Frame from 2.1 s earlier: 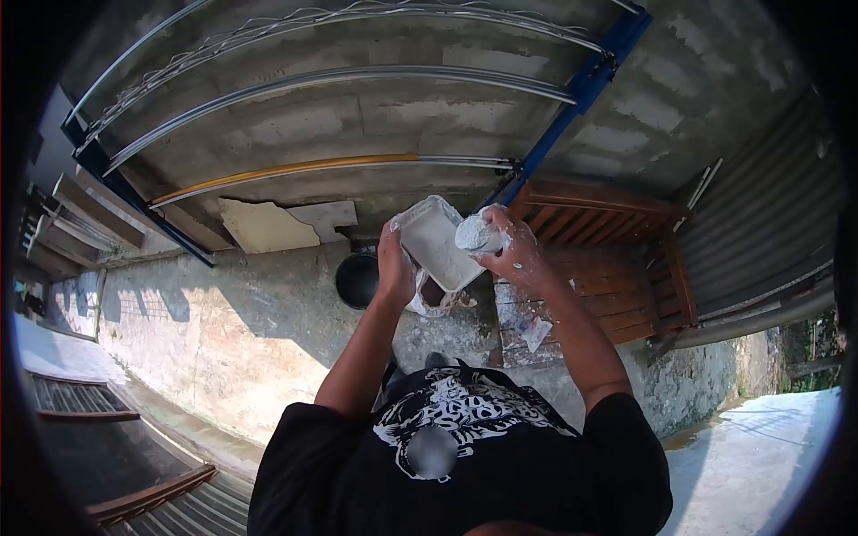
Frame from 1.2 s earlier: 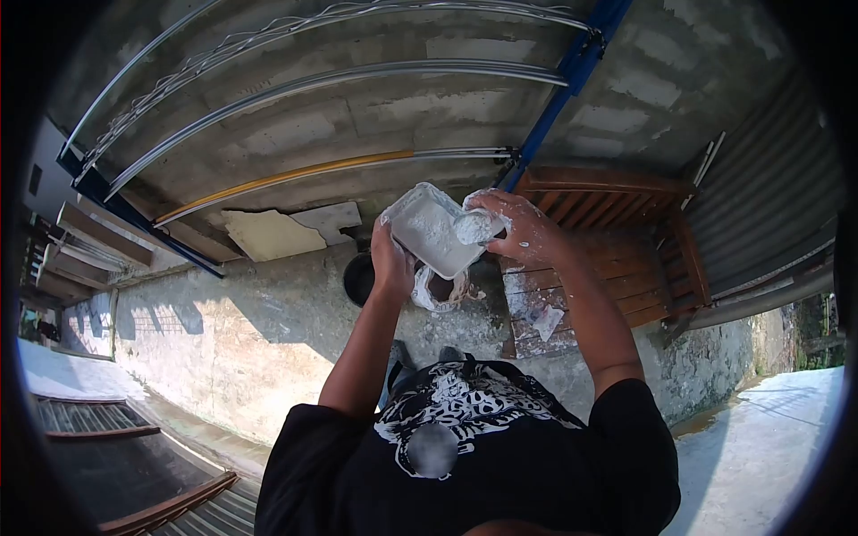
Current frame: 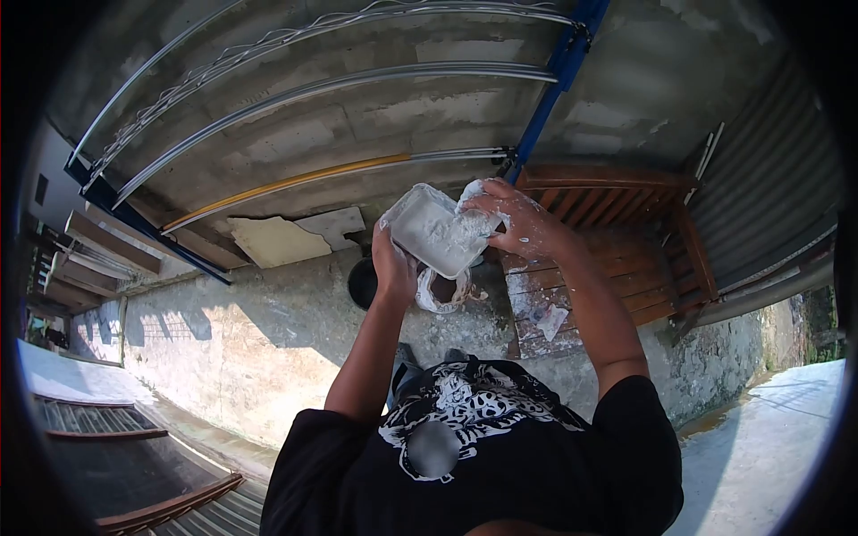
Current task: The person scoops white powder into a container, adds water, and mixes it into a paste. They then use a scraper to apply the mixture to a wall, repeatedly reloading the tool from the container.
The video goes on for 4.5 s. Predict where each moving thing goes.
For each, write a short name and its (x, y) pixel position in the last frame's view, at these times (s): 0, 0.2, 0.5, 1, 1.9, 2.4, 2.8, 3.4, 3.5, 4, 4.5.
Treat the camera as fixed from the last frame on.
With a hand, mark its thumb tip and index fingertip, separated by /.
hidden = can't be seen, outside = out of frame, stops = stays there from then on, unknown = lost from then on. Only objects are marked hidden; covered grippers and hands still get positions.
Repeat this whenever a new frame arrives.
rectangular plastic mixing container: (434, 230) (440, 231) (447, 241) (425, 238) (413, 232) (421, 231) (439, 237) (505, 274) (505, 280) (491, 292) (504, 297)
small powder-coated plastic cup: (479, 218) (482, 210) (467, 206) (437, 215) (446, 220) (455, 228) (496, 208) (553, 287) (550, 294) (522, 282) (524, 287)
left hand: (388, 223)/(402, 209) (389, 225)/(403, 211) (394, 230)/(410, 216) (382, 226)/(396, 211) (366, 228)/(380, 213) (374, 224)/(389, 212) (392, 227)/(405, 216) (480, 257)/(486, 250) (480, 263)/(485, 257) (473, 283)/(472, 275) (484, 283)/(487, 281)
right hand: (491, 247)/(463, 210) (498, 236)/(471, 198) (482, 230)/(456, 192) (455, 233)/(424, 208) (469, 242)/(432, 218) (478, 253)/(438, 232) (486, 236)/(500, 192) (539, 291)/(556, 287) (538, 294)/(553, 293) (515, 288)/(532, 281) (534, 304)/(541, 290)

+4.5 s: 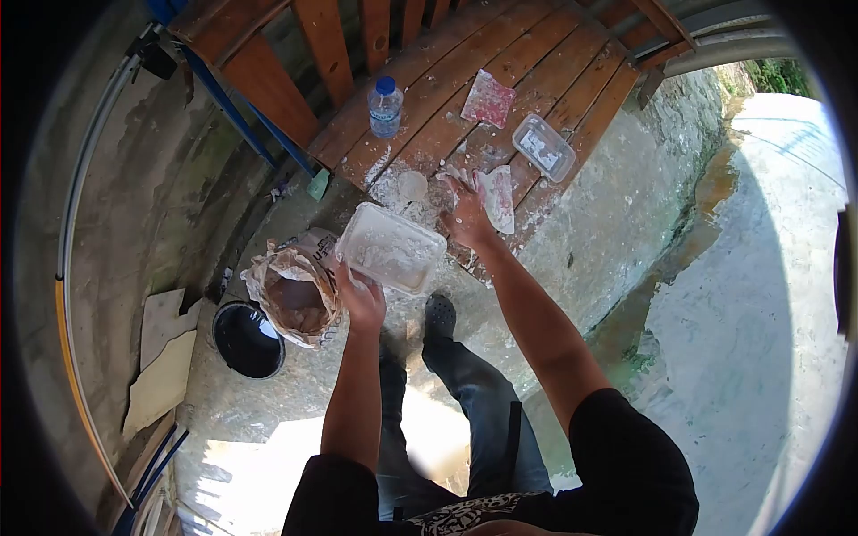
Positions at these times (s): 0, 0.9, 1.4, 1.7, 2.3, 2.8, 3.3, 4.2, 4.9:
rectangular plastic mixing container: (391, 249) (428, 263) (623, 470) (718, 528) (768, 488) (780, 450) (816, 356) (829, 248) hidden
clear plastic cup: (482, 224) (515, 243) (714, 461) hidden hidden hidden hidden hidden hidden
left hand: (340, 263)/(343, 247) (368, 267)/(365, 248) (571, 506)/(563, 429) unknown
right hand: (449, 212)/(445, 181) (506, 257)/(521, 246) (686, 480)/(725, 445) unknown

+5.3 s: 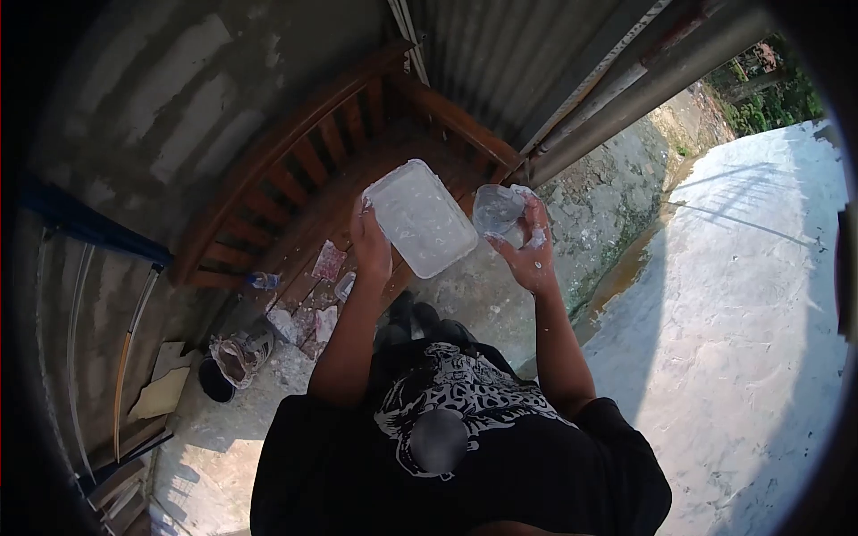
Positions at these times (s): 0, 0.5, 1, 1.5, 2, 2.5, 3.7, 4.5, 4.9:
rectangular plastic mixing container: (420, 218) (308, 303) (315, 354) (322, 362) (318, 373) (311, 385) (399, 338) (616, 298) (657, 290)
clear plastic cup: (499, 214) (360, 250) (321, 300) (312, 301) (311, 300) (311, 300) hidden hidden hidden
paste-covered red scraper: (326, 323) (326, 323) (326, 323) (326, 323) (326, 328) (321, 336) (480, 351) (683, 363) (699, 368)
left hand: (369, 205)/(379, 189) (274, 324)/(275, 311) (309, 367)/(303, 368) (312, 381)/(310, 372) (307, 392)/(307, 382) (300, 405)/(298, 394) (359, 357)/(352, 305) (597, 286)/(602, 260) (648, 269)/(651, 249)
right hand: (491, 240)/(519, 195) (365, 270)/(367, 229) (328, 309)/(319, 291) (322, 307)/(313, 294) (337, 332)/(331, 306) (325, 336)/(326, 327) (500, 346)/(491, 310) (688, 367)/(694, 350) (696, 377)/(704, 366)

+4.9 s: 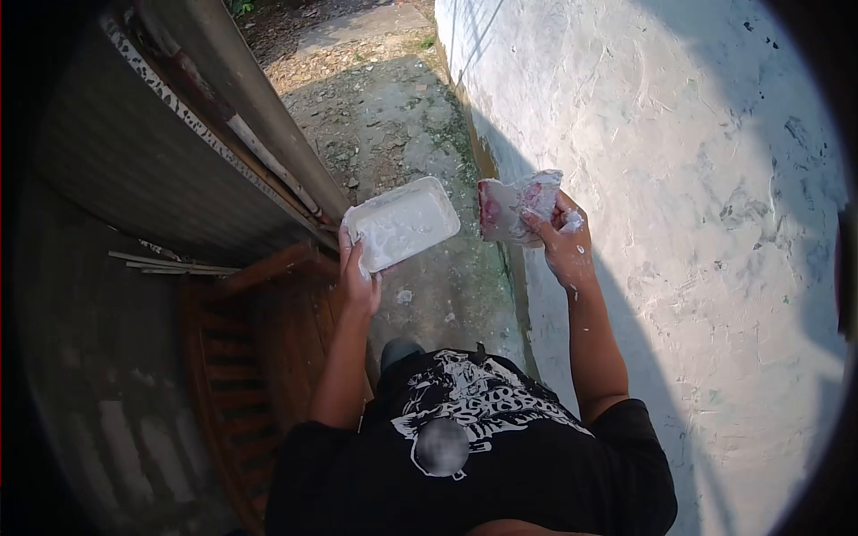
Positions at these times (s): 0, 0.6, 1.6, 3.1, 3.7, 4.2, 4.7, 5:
rectangular plastic mixing container: (402, 224) (439, 197) (465, 199) (462, 196) (466, 196) (469, 201) stops
paste-covered red scraper: (517, 209) (439, 198) (463, 202) (454, 200) (458, 182) (451, 207) (465, 190) (465, 199)
left hand: (358, 238)/(353, 215) (408, 187)/(413, 174) (443, 178)/(459, 169) (441, 178)/(460, 171) (442, 176)/(460, 167) (443, 178)/(461, 170) (446, 176)/(464, 171) (450, 179)/(468, 174)
right hand: (530, 217)/(529, 193) (449, 198)/(444, 191) (474, 209)/(470, 204) (465, 211)/(457, 201) (468, 197)/(465, 186) (467, 215)/(459, 208) (479, 210)/(473, 197) (481, 215)/(476, 199)

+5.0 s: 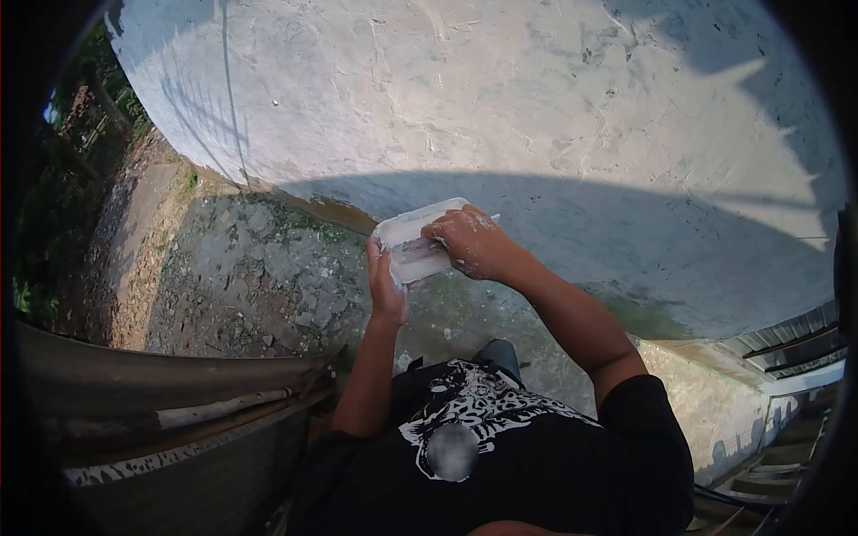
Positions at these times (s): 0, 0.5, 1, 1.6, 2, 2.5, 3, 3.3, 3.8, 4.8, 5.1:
rectangular plastic mixing container: (418, 243) (412, 242) (410, 244) (406, 248) (408, 256) (409, 250) (418, 231) (420, 237) (424, 225) stops
paste-covered red scraper: (417, 249) (414, 241) (409, 242) (407, 269) (398, 237) (403, 246) (420, 247) (414, 225) (418, 232) (426, 227) (431, 243)
left hand: (385, 249)/(388, 229) (374, 249)/(377, 230) (372, 251)/(371, 231) (365, 255)/(367, 235) (373, 259)/(372, 238) (374, 257)/(373, 235) (377, 241)/(374, 221) (383, 238)/(381, 220) (385, 233)/(382, 214) (390, 230)/(391, 212) (388, 230)/(389, 212)
right hand: (450, 245)/(430, 239) (445, 240)/(427, 234) (443, 238)/(423, 235) (442, 264)/(421, 261) (429, 238)/(409, 230) (435, 241)/(418, 236) (453, 244)/(435, 239) (442, 226)/(424, 219) (451, 235)/(431, 224) (452, 230)/(437, 220) (463, 243)/(445, 235)

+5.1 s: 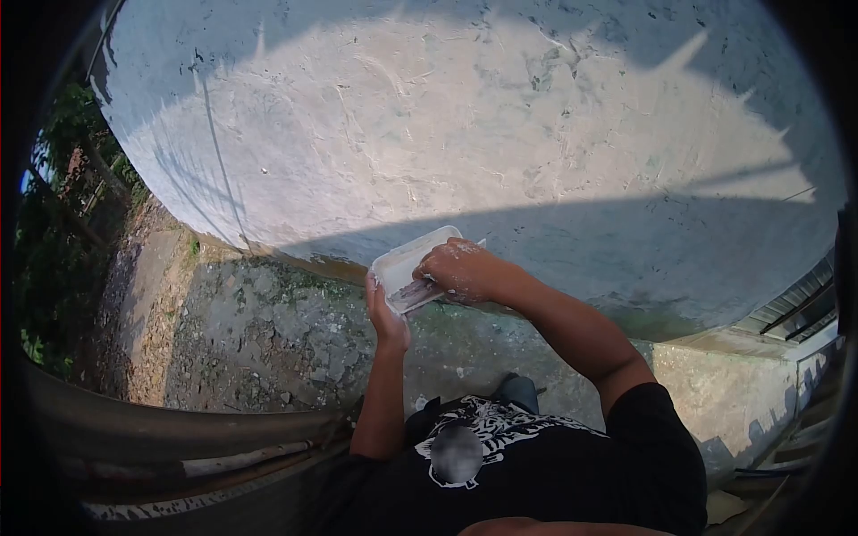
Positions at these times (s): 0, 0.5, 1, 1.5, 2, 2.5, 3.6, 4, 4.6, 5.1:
rectangular plastic mixing container: (414, 271) (412, 275) (412, 278) (410, 289) (405, 288) (403, 292) (408, 294) (400, 290) (393, 300) (395, 291)
paste-covered red scraper: (414, 291) (413, 286) (404, 279) (396, 267) (397, 292) (397, 303) (404, 314) (386, 307) (372, 281) (384, 294)
left hand: (376, 283)/(377, 266) (376, 287)/(374, 268) (376, 287)/(372, 270) (377, 294)/(373, 276) (369, 296)/(366, 275) (365, 303)/(366, 282) (368, 303)/(370, 283) (360, 305)/(362, 283) stops
right hand: (443, 286)/(426, 282) (444, 282)/(424, 277) (434, 272)/(416, 268) (423, 266)/(403, 260) (418, 288)/(412, 286) (424, 300)/(411, 294) (436, 308)/(415, 301) (409, 309)/(404, 298) (396, 285)/(387, 273) (410, 287)/(396, 287)

